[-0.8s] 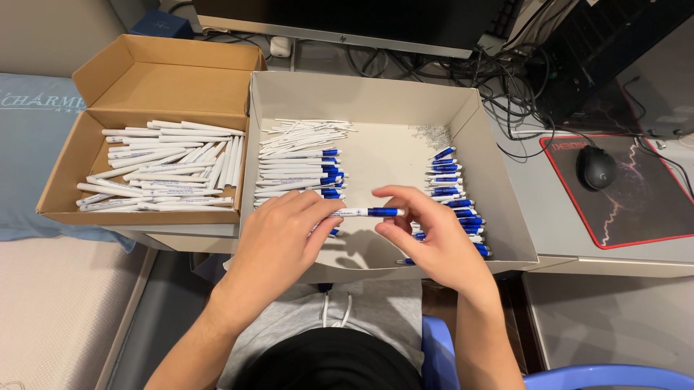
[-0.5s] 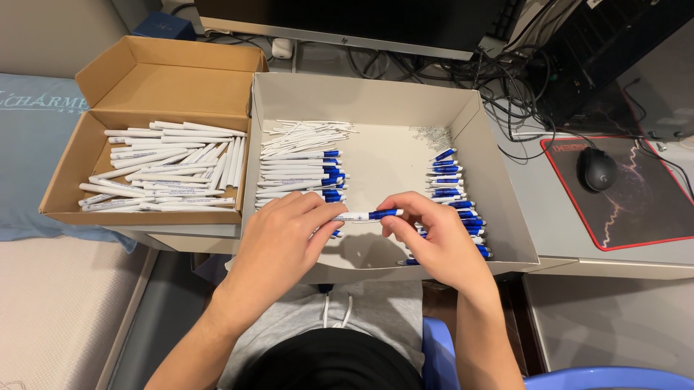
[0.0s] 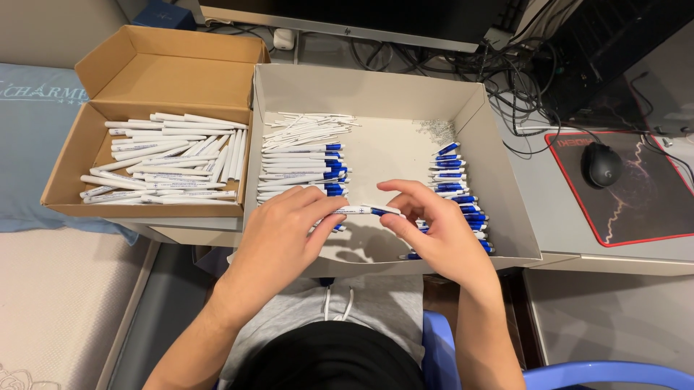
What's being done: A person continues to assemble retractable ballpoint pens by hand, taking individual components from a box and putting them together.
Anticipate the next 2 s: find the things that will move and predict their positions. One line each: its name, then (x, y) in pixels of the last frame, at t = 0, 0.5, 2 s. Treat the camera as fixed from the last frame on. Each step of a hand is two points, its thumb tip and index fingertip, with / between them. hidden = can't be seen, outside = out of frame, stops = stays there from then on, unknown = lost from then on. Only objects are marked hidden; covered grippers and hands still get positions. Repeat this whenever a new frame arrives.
left hand: (337, 216)/(348, 209) (342, 220)/(352, 215) (362, 217)/(367, 210)
right hand: (387, 217)/(379, 189) (387, 217)/(371, 212) (387, 219)/(378, 205)

